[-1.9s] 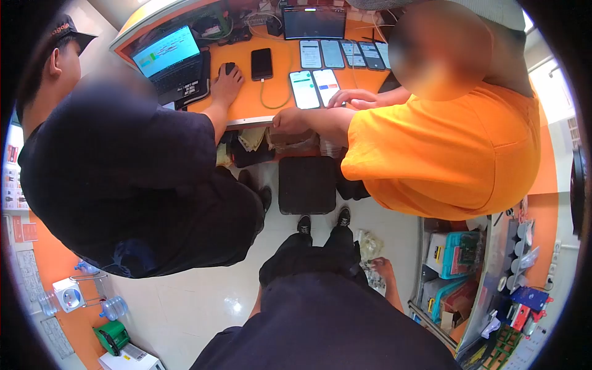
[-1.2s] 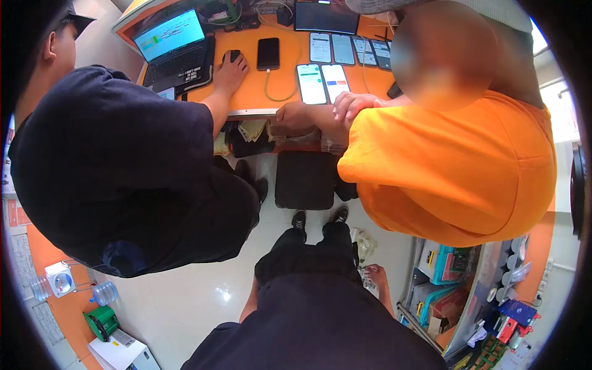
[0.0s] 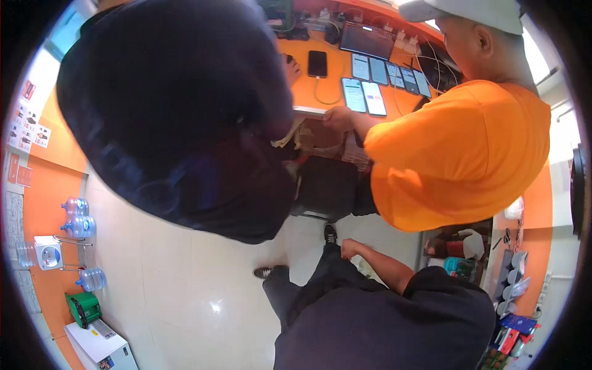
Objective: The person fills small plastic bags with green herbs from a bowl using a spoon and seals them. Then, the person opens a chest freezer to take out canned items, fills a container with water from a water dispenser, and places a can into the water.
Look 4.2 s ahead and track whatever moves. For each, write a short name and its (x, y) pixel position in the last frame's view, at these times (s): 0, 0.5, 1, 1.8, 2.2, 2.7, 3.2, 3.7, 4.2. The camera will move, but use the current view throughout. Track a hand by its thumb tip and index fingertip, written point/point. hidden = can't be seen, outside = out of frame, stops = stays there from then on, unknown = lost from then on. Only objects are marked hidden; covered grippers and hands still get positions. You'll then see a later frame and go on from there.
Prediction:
white chest freezer lid: (100, 340) (100, 340) (100, 340) (100, 340) (100, 340) (100, 340) outside outside outside
left hand: (271, 199)/(271, 196) (202, 348)/(209, 348) (204, 364)/(211, 364) outside outside unknown
right hand: (343, 258)/(346, 257) (250, 273)/(253, 269) (153, 294)/(154, 292) (127, 338)/(127, 337) (117, 369)/(117, 367) outside outside outside unknown

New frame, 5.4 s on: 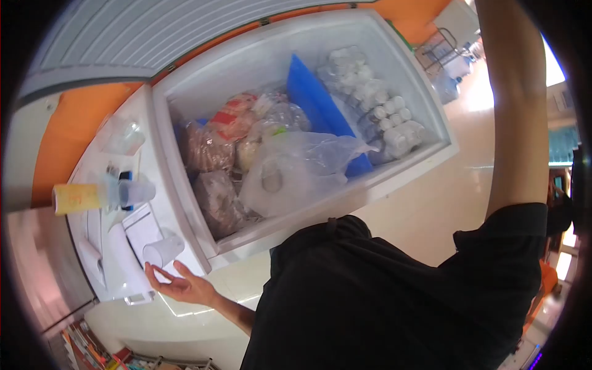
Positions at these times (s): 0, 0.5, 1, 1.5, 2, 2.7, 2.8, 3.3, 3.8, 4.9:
white plastic bag with yellow-label can: (405, 139) (405, 139) (419, 130) (371, 90) (381, 72) (376, 86) stops
plastic bag of several white cans: hidden hidden hidden (425, 107) (425, 107) (425, 107) (425, 107) (425, 107) (417, 123) (412, 131)

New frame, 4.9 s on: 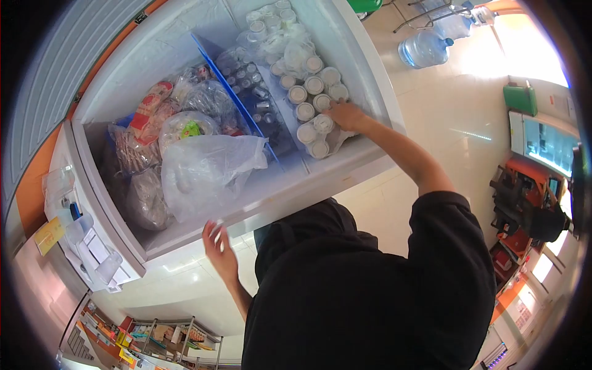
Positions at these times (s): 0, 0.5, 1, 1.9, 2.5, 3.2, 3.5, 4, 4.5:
plastic bag of several white cans: (322, 135) (323, 124) (311, 108) (256, 30) (271, 76) (262, 91) (262, 91) (261, 92) (258, 74)
left hand: (228, 228)/(214, 218) (331, 147)/(302, 124) (324, 147)/(294, 126) (252, 67)/(242, 40) (252, 104)/(263, 79) (259, 107)/(254, 92) (258, 113)/(256, 99) (257, 112)/(255, 99) (256, 98)/(252, 86)
right hand: (341, 123)/(324, 111) (341, 127)/(333, 117) (332, 122)/(328, 118) (281, 48)/(275, 39) (273, 112)/(282, 100) (273, 121)/(284, 114) (271, 123)/(283, 113) (271, 124)/(283, 115) (277, 110)/(289, 97)

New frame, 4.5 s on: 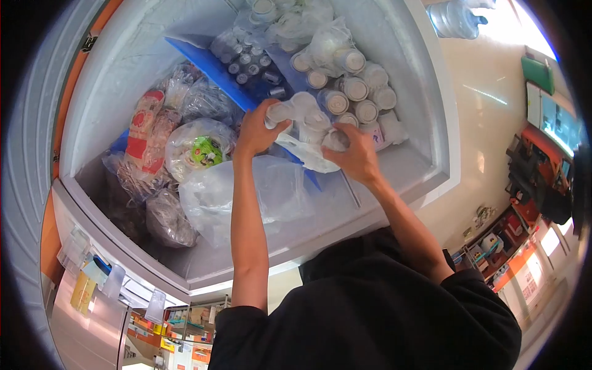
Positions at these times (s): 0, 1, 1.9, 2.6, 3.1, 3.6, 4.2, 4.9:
plastic bag of several white cans: (308, 129) (405, 296) outside outside outside outside outside (280, 198)
left hand: (288, 123)/(278, 102) (352, 296)/(393, 214) outside outside outside unknown
right hand: (325, 151)/(336, 126) (424, 330)/(478, 308) unknown

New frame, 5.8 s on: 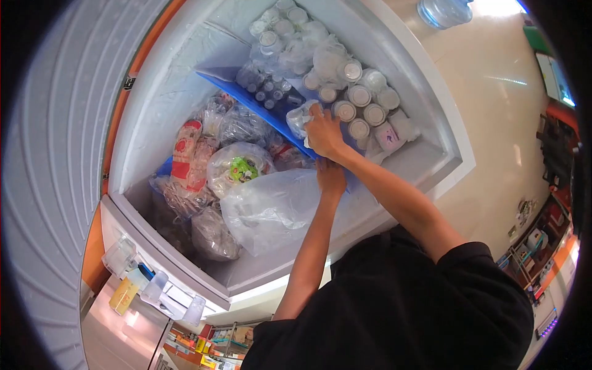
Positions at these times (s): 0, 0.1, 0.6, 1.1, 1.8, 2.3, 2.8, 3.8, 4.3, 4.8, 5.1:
plastic bag of several white cans: (303, 120) (300, 117) (302, 115) (308, 122) (321, 132) (328, 141) (332, 144) stops
blue plastic divider panel: (268, 116) (264, 118) (258, 110) (255, 108) (257, 109) (258, 109) (258, 110) (248, 115) (248, 114) (272, 121) (281, 123)
left hand: (339, 168)/(335, 159) (334, 176)/(328, 169) (333, 181)/(322, 172) (335, 174)/(324, 167) unknown
right hand: (312, 139)/(311, 134) (309, 136)/(308, 131) (301, 127)/(303, 125) (315, 136)/(316, 131) (327, 150)/(329, 139) (333, 158)/(335, 152) (333, 158)/(334, 154) (321, 136)/(326, 133) (311, 127)/(314, 118) (316, 146)/(319, 147) (390, 122)/(393, 125)

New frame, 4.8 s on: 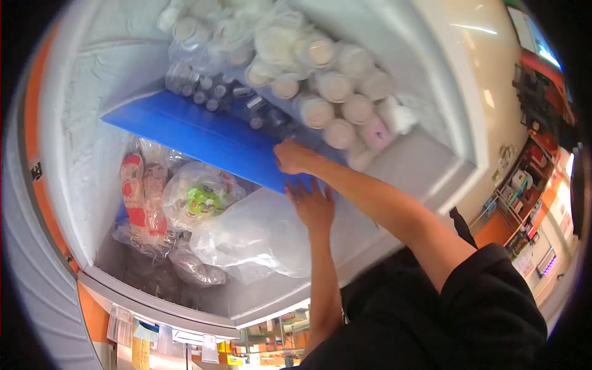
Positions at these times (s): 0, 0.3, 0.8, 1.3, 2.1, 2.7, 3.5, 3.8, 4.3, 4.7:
white chest freezer lid: (28, 250) (28, 250) (28, 250) (28, 250) hidden (204, 310) (175, 264) stops
blue plastic divider panel: (217, 141) (229, 140) (218, 147) (218, 147) (218, 147) hidden hidden hidden hidden hidden
white can with pink label: (376, 132) (376, 132) (376, 127) (378, 141) (513, 277) (470, 353) outside outside outside outside
clear square plastic container: (120, 326) (120, 326) (120, 326) (120, 326) (120, 326) (120, 326) (120, 326) (120, 326) (122, 346) (185, 358)
left hand: (328, 189)/(310, 178) (333, 200)/(317, 188) (326, 295)/(308, 287) (315, 318)/(300, 312) unknown
right hand: (282, 158)/(286, 158) (388, 126)/(391, 126) (360, 133)/(373, 115) (357, 145)/(382, 122) (534, 281)/(535, 267) unknown

